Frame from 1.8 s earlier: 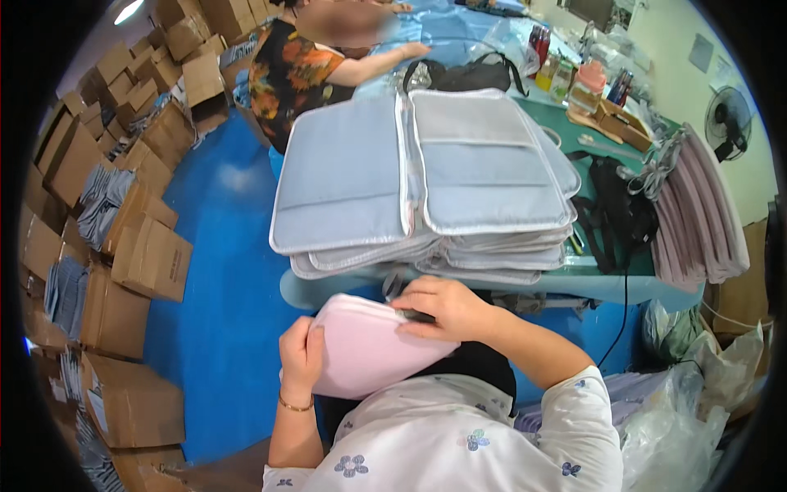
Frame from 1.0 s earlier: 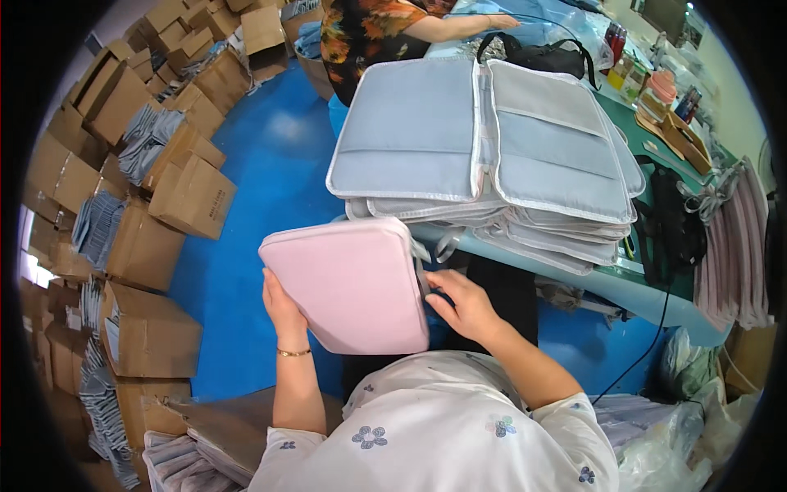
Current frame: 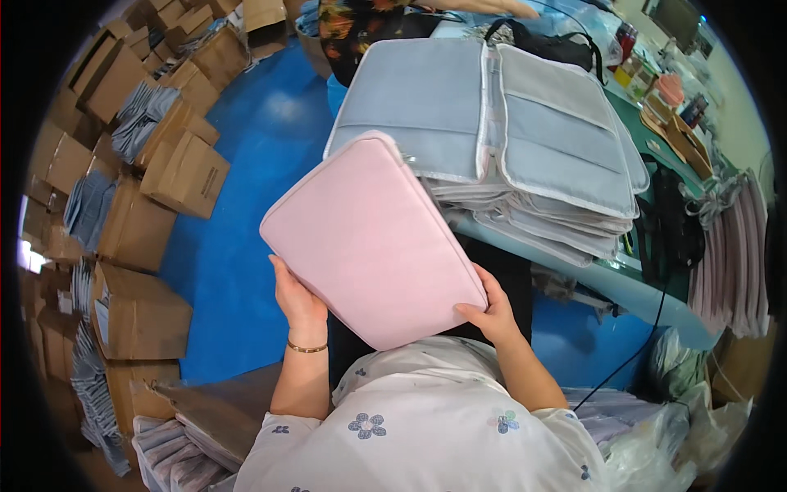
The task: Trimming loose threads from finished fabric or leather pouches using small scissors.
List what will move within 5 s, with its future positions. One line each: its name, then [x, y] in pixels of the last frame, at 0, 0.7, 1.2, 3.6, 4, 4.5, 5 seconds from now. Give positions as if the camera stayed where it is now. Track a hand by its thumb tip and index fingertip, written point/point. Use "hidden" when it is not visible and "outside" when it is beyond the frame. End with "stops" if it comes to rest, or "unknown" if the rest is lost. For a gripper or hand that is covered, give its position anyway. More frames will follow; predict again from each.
pink zipped pouch: [371, 240] [441, 206] [481, 196] [537, 142] [547, 140] [632, 136] hidden
left hand: [272, 255]/[293, 237] [293, 240]/[335, 211] [351, 230]/[387, 199] outside [423, 349]/[428, 320] [421, 290]/[431, 256] [409, 289]/[421, 257]
right hand: [455, 311]/[466, 264] [540, 282]/[542, 246] [563, 273]/[560, 245] [617, 241]/[585, 229] [588, 245]/[586, 224] [667, 266]/[674, 237] unknown

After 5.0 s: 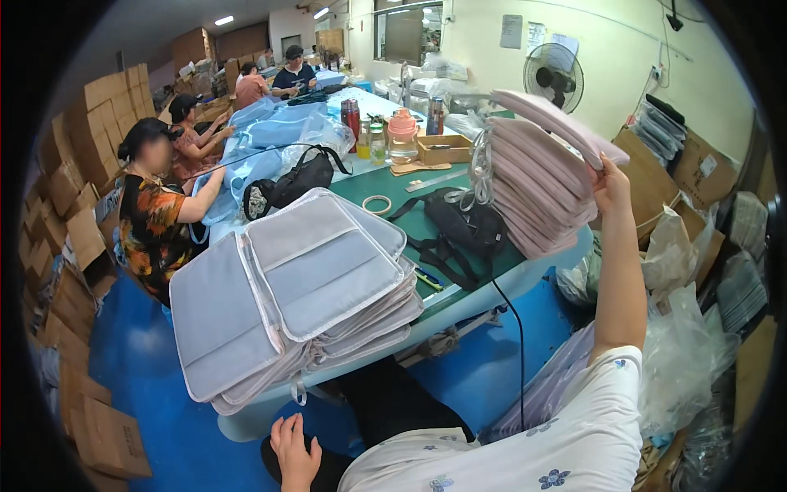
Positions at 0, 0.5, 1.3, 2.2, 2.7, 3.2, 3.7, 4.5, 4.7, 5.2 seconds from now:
pink zipped pouch: [559, 125] [559, 144] [550, 143] stops
pink pouch with grey lining: [264, 285] [264, 285] [255, 296] [273, 306] [271, 303] [283, 298] [291, 293] [288, 297] [284, 301] [279, 308]
small thread snips: [428, 279] [428, 279] [428, 279] [411, 254] [401, 239] [272, 282] [255, 278] [291, 242] [287, 249] [281, 272]
left hand: [314, 444]/[301, 419] [283, 431]/[266, 408] [185, 390]/[177, 379] [222, 434]/[198, 434] [243, 292]/[237, 275] [257, 279]/[252, 275] [261, 275]/[260, 278] [250, 268]/[245, 262] [256, 275]/[255, 266] [255, 273]/[256, 270]
right hand: [601, 153]/[595, 152] [607, 171]/[602, 182] [358, 277]/[370, 250] [426, 274]/[423, 264] [396, 248]/[401, 227] [288, 281]/[288, 268] [269, 272]/[284, 265] [301, 252]/[303, 240] [301, 255]/[302, 243] [289, 277]/[288, 263]

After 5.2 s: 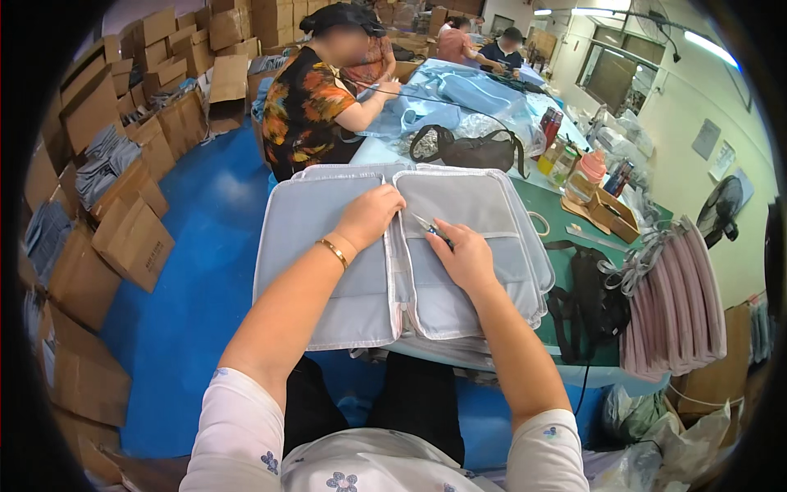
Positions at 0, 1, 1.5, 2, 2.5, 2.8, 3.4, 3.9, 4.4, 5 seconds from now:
small thread snips: [432, 229] [424, 229] [439, 217] [433, 228] [403, 229] [400, 228] [451, 234] [444, 230] [417, 265] [555, 280]
left hand: [398, 209]/[401, 207] [395, 205]/[398, 201] [391, 226]/[388, 218] [394, 215]/[387, 217] [396, 214]/[387, 218] [396, 215]/[388, 219] [409, 258]/[408, 243] [409, 256]/[403, 250] [405, 255]/[401, 251] [381, 430]/[391, 420]
right hand: [432, 237]/[438, 222] [425, 234]/[430, 229] [435, 225]/[444, 215] [426, 232]/[438, 217] [410, 237]/[424, 235] [411, 235]/[424, 235] [451, 233]/[457, 225] [452, 236]/[457, 227] [433, 271]/[444, 261] [550, 282]/[564, 273]

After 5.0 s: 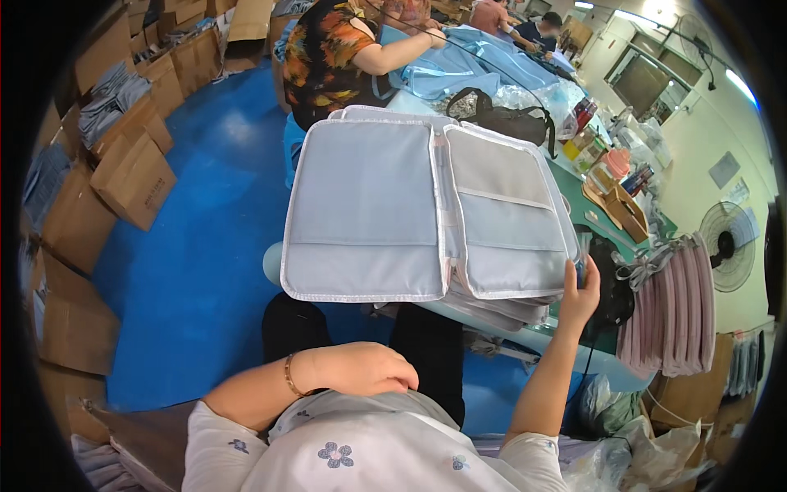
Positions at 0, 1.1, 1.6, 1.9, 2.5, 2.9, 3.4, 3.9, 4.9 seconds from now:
pink pouch with grey lining: [448, 212] [394, 229] [395, 235] [385, 240] [387, 235] [375, 230] [382, 232] [380, 237] [375, 239]
small thread snips: [582, 261] hidden hidden [563, 327] [563, 327] hidden hidden hidden hidden
left hand: [403, 388]/[412, 379] [292, 285]/[296, 265] [354, 315]/[352, 292] [362, 329]/[366, 316] [340, 301]/[346, 280] [338, 306]/[341, 286] [334, 313]/[336, 296] [339, 319]/[340, 304] [371, 196]/[366, 185]
right hand: [571, 262]/[584, 256] [542, 302]/[553, 288] [533, 322]/[545, 309] [502, 327]/[513, 311] [466, 296]/[462, 271] [393, 215]/[376, 202] [403, 215]/[386, 209] stops

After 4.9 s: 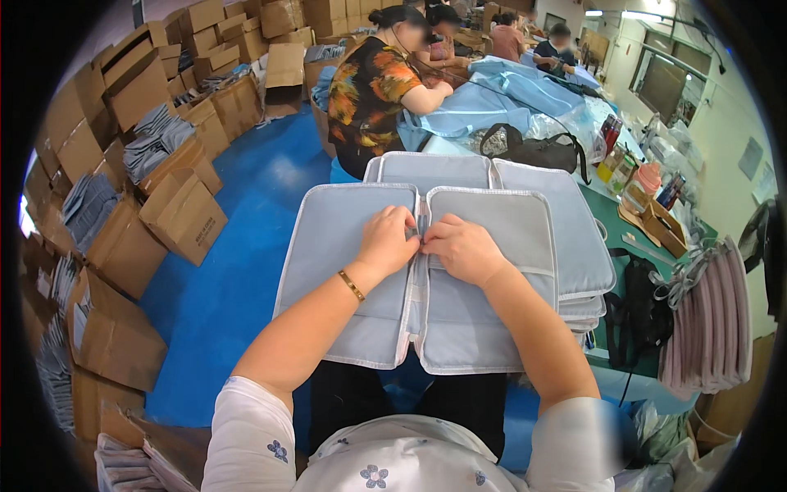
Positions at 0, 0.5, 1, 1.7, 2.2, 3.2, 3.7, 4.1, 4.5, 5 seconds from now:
small thread snips: hidden hidden hidden hidden hidden [623, 315] [486, 259] [447, 242] [437, 248] [486, 238]
left hand: [413, 237]/[407, 226] [408, 248]/[414, 236] [400, 252]/[405, 235] [406, 255]/[403, 253] [408, 250]/[408, 248] [400, 243]/[400, 240] [405, 239]/[402, 239] stops
right hand: [440, 252]/[425, 251] [436, 252]/[423, 252] [433, 252]/[419, 252] [435, 254]/[421, 251] [630, 310]/[634, 304] [631, 318]/[630, 302] [479, 277]/[484, 253] [451, 258]/[453, 229] [443, 257]/[455, 249] [487, 255]/[489, 231]

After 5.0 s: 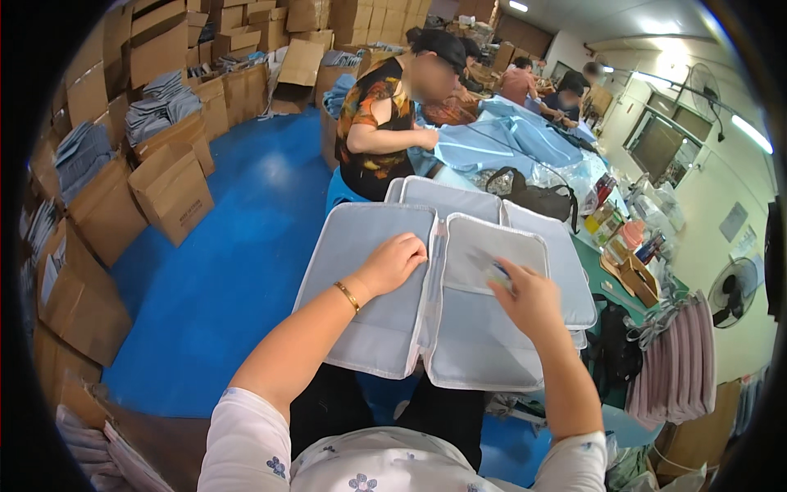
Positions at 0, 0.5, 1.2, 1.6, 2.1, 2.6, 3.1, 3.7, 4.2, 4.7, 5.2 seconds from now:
pink pouch with grey lining: [433, 292] [442, 286] [397, 289] [421, 290] [421, 298] [465, 309] [423, 347] [375, 408] [375, 403] [361, 405] [363, 403]
small thread snips: [494, 271] [576, 360] [581, 348] hidden hidden hidden hidden hidden hidden hidden hidden
left hand: [423, 259]/[418, 258] [437, 340]/[442, 336] [353, 373]/[362, 365] [359, 348]/[338, 314] [395, 371]/[394, 357] [440, 395]/[468, 376] [369, 317]/[370, 310] [416, 394]/[414, 387] [416, 390]/[406, 386] [409, 405]/[396, 402] [414, 406]/[399, 403]
right hand: [496, 285]/[500, 265] [568, 369]/[580, 364] [575, 352]/[588, 348] [546, 378]/[553, 364] [512, 375]/[526, 359] [529, 372]/[513, 354] [463, 405]/[463, 383] [451, 385]/[462, 383] [455, 382]/[447, 382] [437, 422]/[434, 404] [443, 403]/[433, 389]

